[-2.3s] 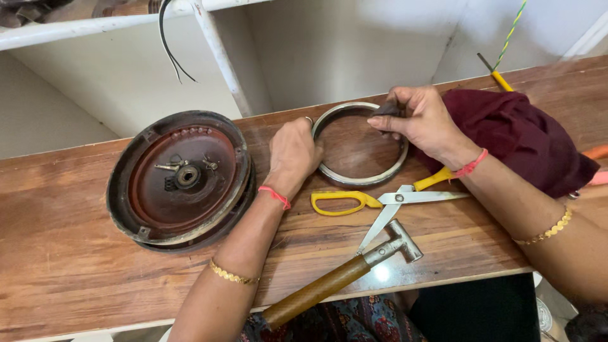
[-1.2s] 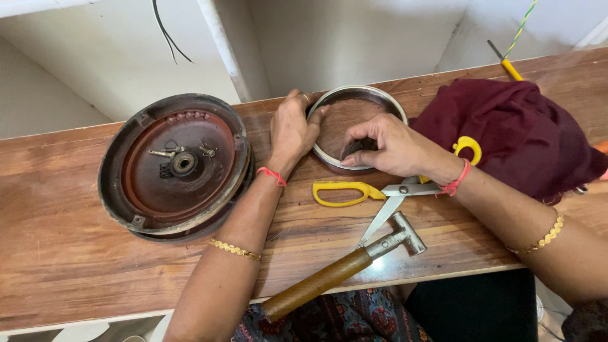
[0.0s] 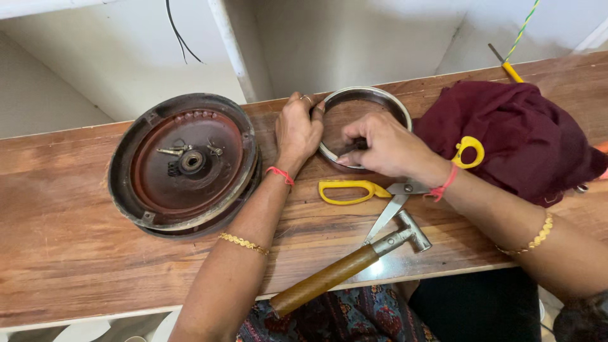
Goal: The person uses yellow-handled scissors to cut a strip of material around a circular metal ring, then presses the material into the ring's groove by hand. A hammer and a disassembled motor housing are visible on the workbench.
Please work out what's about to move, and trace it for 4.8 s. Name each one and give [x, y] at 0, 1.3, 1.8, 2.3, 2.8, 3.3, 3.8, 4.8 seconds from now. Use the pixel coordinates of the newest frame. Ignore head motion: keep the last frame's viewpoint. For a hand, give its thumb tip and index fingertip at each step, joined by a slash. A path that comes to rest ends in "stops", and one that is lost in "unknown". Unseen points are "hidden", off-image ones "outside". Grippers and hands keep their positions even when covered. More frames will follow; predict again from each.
circular metal ring: [364, 129] [364, 134] [363, 134] [366, 132] [361, 135] [348, 131] [349, 130] [357, 130]
small dark sandpaper piece: [353, 145] [341, 145] [347, 150] [338, 140] [398, 95] [380, 136] [372, 148] [365, 149]
left hand: [320, 105]/[320, 97] [318, 106]/[313, 109] [317, 105]/[314, 109] [317, 103]/[314, 107] [329, 144]/[309, 127] [318, 116]/[305, 94] [316, 109]/[306, 105] [318, 111]/[310, 112]
right hand: [341, 163]/[350, 154] [330, 160]/[345, 150] [335, 168]/[349, 157] [328, 157]/[337, 144] [384, 107]/[393, 106] [376, 152]/[375, 143] [363, 167]/[367, 155] [357, 170]/[366, 158]

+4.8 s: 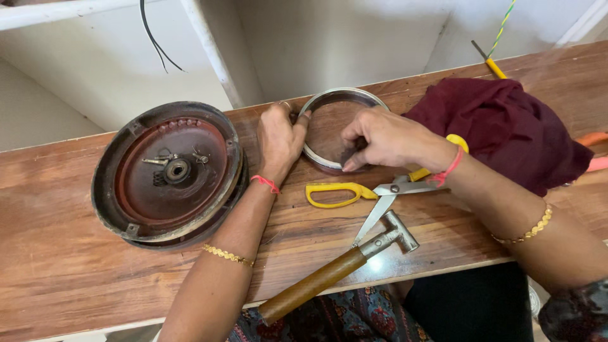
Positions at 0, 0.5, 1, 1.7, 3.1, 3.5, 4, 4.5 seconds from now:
circular metal ring: [345, 130] [348, 131] [349, 133] [352, 135] [357, 135] [351, 134] [349, 133] [346, 135]
small dark sandpaper piece: [352, 149] [345, 148] [334, 145] [341, 153] [312, 133] [348, 157] [357, 158] [364, 127]
left hand: [306, 113]/[298, 114] [307, 106]/[299, 109] [306, 108]/[299, 110] [309, 109]/[298, 119] [307, 112]/[298, 124] [310, 109]/[301, 117] [309, 111]/[301, 115] [308, 141]/[297, 129]
right hand: [345, 170]/[354, 158] [337, 168]/[346, 158] [323, 163]/[338, 150] [329, 171]/[342, 158] [305, 149]/[319, 137] [342, 175]/[356, 163] [355, 176]/[362, 162] [356, 141]/[356, 135]

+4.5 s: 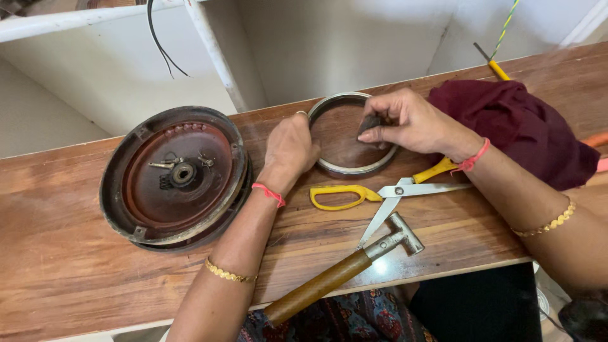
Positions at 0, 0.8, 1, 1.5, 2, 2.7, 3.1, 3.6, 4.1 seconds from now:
small dark sandpaper piece: [371, 126] [346, 150] [326, 148] [328, 146] [339, 150] [319, 141] [332, 148] [343, 159] [350, 151]
left hand: [315, 140]/[304, 129] [310, 107]/[299, 111] [310, 108]/[300, 112] [309, 108]/[300, 113] [315, 111]/[307, 112] [316, 110]/[304, 118] [316, 110]/[307, 115] [317, 111]/[308, 117] [318, 108]/[305, 109]
right hand: [363, 140]/[363, 134] [333, 166]/[347, 154] [315, 166]/[328, 157] [319, 164]/[333, 152] [326, 165]/[338, 156] [311, 156]/[323, 144] [323, 161]/[336, 152] [334, 173]/[347, 163] [338, 167]/[350, 156]

